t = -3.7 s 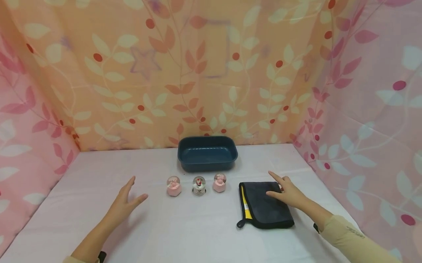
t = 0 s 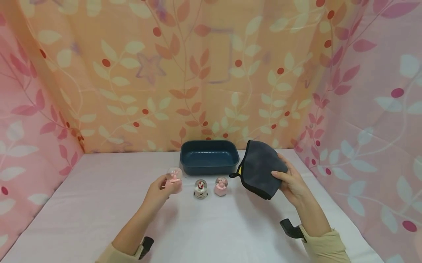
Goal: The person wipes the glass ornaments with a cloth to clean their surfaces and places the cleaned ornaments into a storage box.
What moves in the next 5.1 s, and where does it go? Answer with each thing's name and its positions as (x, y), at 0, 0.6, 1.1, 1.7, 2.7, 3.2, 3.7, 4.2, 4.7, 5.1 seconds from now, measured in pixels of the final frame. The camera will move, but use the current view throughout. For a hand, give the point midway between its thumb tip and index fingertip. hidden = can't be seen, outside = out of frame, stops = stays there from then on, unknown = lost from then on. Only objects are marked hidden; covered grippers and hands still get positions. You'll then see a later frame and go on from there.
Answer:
glass snow globe with pink base: (174, 180) (176, 171) (186, 167) (195, 171) (200, 182) (207, 182) (199, 175) (196, 184) (201, 186) (202, 185)
dark gray and yellow cloth: (262, 169) (249, 160) (229, 158) (211, 164) (205, 165) (203, 166) (219, 167) (204, 161) stops
left hand: (175, 180) (178, 173) (189, 171) (194, 170) (203, 181) (207, 182) (197, 171) (197, 176) (203, 177) (203, 179)
right hand: (274, 163) (260, 156) (239, 155) (214, 167) (210, 161) (214, 160) (233, 161) (203, 186) (210, 176) (214, 163)

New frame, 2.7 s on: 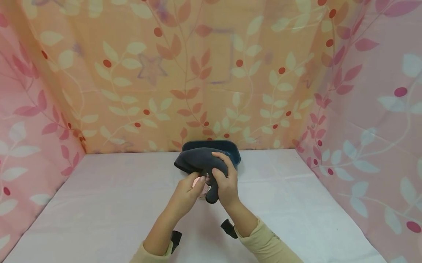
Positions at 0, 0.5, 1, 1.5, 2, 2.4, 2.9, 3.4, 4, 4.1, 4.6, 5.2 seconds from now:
dark gray and yellow cloth: (206, 165) (204, 167) (220, 167) (205, 161) (206, 164) (205, 164) (201, 169) (220, 169) (209, 164) (207, 166) (208, 167) (201, 170)
left hand: (204, 181) (208, 182) (198, 172) (198, 176) (204, 178) (204, 179) (206, 180) (200, 177) (201, 180) (201, 181) (204, 182) (206, 184)
right hand: (211, 162) (215, 160) (234, 162) (204, 186) (210, 177) (215, 164) (212, 164) (235, 162) (206, 185) (206, 184) (216, 171) (214, 167)

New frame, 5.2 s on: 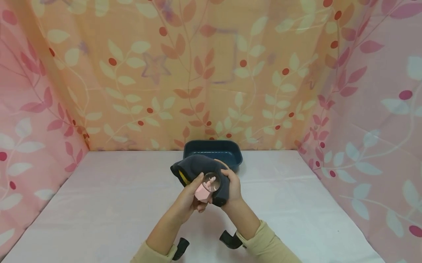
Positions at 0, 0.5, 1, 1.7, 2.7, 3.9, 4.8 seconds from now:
glass snow globe with pink base: (208, 187) (206, 180) (200, 176) (202, 185) (206, 179) (202, 182) (206, 175)
dark gray and yellow cloth: (203, 169) (223, 169) (215, 162) (211, 166) (217, 172) (208, 164) (212, 174)
left hand: (208, 183) (207, 182) (197, 171) (205, 180) (203, 176) (201, 173) (204, 176)
right hand: (216, 166) (236, 162) (219, 176) (215, 177) (227, 163) (209, 174) (224, 162)

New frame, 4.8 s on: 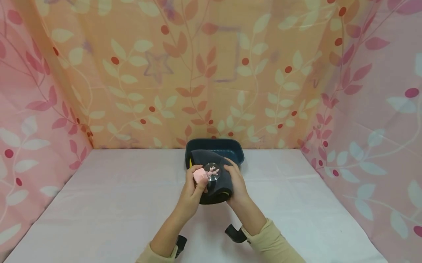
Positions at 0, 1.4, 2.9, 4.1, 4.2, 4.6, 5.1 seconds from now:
glass snow globe with pink base: (207, 174) (203, 175) (192, 176) (196, 186) stops
dark gray and yellow cloth: (214, 172) (208, 165) (217, 174) (203, 168) (203, 168) (206, 168) (213, 174)
left hand: (205, 174) (201, 173) (189, 164) (198, 174) (198, 175) stops
right hand: (225, 161) (219, 159) (227, 162) (203, 169) (204, 168) (208, 163) (219, 163)

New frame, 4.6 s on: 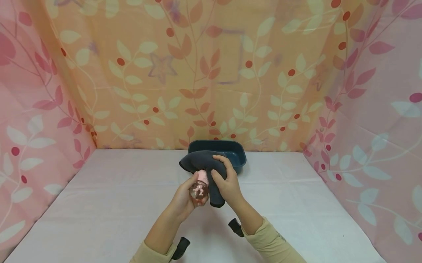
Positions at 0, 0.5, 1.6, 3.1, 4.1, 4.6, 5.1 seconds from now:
dark gray and yellow cloth: (208, 169) (216, 175) (208, 171) (218, 172) (209, 172) (212, 174) (212, 187)
left hand: (202, 177) (203, 178) (201, 180) (203, 178) (200, 184) (204, 183) (206, 186)
right hand: (211, 164) (221, 164) (207, 175) (224, 172) (212, 174) (217, 167) (221, 169)

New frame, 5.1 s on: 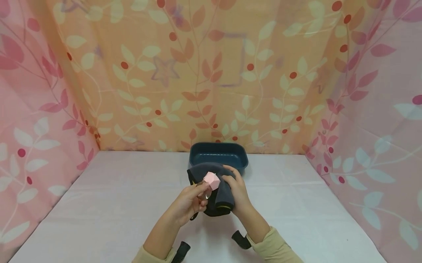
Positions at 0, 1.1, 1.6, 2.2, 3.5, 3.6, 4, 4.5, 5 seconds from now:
glass snow globe with pink base: (209, 185) (201, 190) (205, 186) (208, 186) (201, 191) (202, 191) (205, 188) stops
dark gray and yellow cloth: (214, 188) (212, 171) (214, 174) (214, 183) (212, 173) (211, 174) (214, 176) (213, 188) (223, 174)
right hand: (223, 171) (211, 182) (219, 171) (220, 170) (210, 182) (211, 180) (218, 170) (219, 172) (230, 172)

